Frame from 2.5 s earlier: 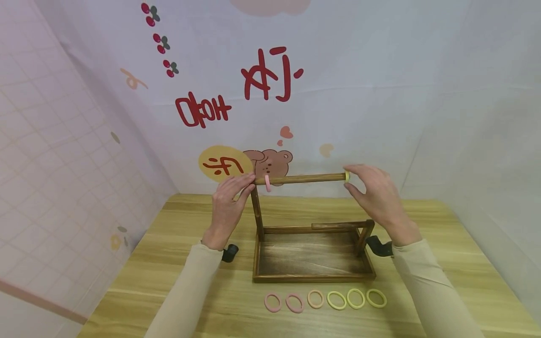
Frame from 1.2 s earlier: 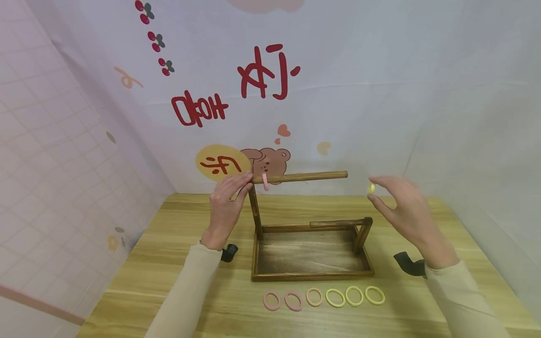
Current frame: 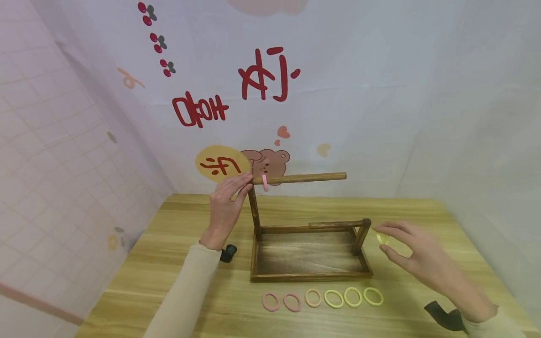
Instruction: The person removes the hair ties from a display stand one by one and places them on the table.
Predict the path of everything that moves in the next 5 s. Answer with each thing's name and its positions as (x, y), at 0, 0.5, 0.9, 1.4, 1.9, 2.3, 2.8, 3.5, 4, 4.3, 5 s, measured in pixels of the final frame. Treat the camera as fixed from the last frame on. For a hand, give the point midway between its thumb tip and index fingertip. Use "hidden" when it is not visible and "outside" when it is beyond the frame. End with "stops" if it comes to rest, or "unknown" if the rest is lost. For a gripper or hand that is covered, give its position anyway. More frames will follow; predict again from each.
yellow hair tie: (380, 240) (382, 261) (385, 273) (391, 283) (390, 291) (391, 292) (390, 295) (390, 295) hidden hidden hidden
right hand: (381, 242) (384, 263) (385, 277) (390, 286) (388, 293) (389, 294) (383, 278) (331, 223) (294, 201) (279, 190) (264, 189)

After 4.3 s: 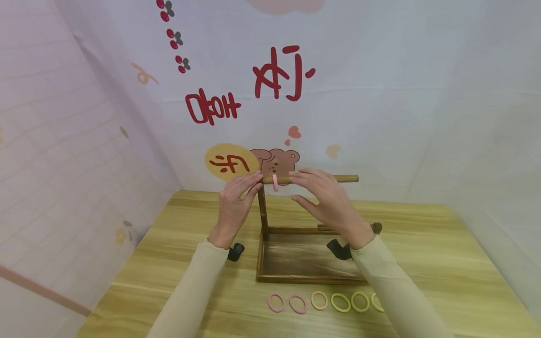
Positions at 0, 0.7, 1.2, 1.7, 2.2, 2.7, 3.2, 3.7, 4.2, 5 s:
pink hair tie: (276, 182) (276, 182) (275, 184) (276, 184) (281, 182) (287, 182) (294, 181) (301, 180) (306, 180) (312, 179)
right hand: (291, 190) (276, 188) (273, 186) (273, 185) (279, 184) (285, 183) (292, 181) (299, 181) (305, 181) (312, 181)

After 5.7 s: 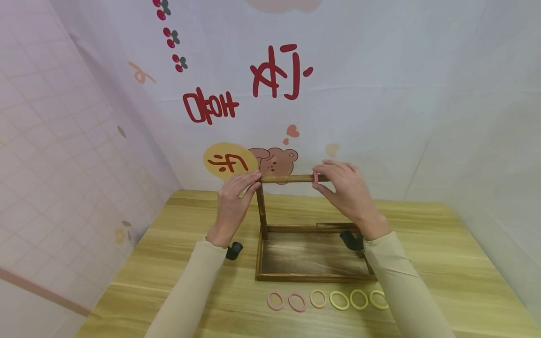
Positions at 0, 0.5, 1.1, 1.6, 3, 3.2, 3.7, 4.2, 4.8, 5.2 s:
pink hair tie: (316, 178) (318, 179) (321, 178) (325, 179) (334, 177) (335, 177) (339, 178) (343, 177) (351, 177) (354, 177)
right hand: (316, 179) (318, 180) (321, 181) (324, 181) (333, 181) (336, 181) (339, 181) (343, 180) (351, 182) (355, 180)

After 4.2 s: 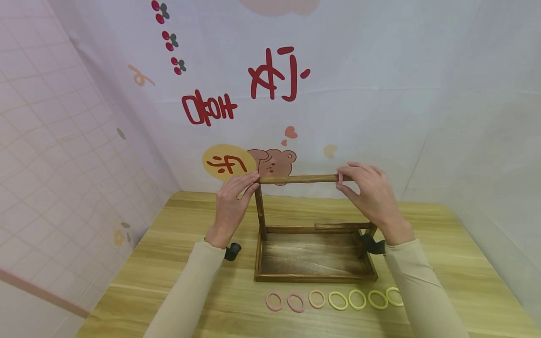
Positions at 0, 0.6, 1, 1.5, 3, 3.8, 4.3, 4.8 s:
pink hair tie: (341, 177) (349, 178) (352, 177) (359, 178) (391, 212) (405, 246) (406, 269) (408, 284)
right hand: (341, 181) (348, 182) (352, 180) (361, 181) (393, 214) (403, 248) (403, 270) (405, 284)

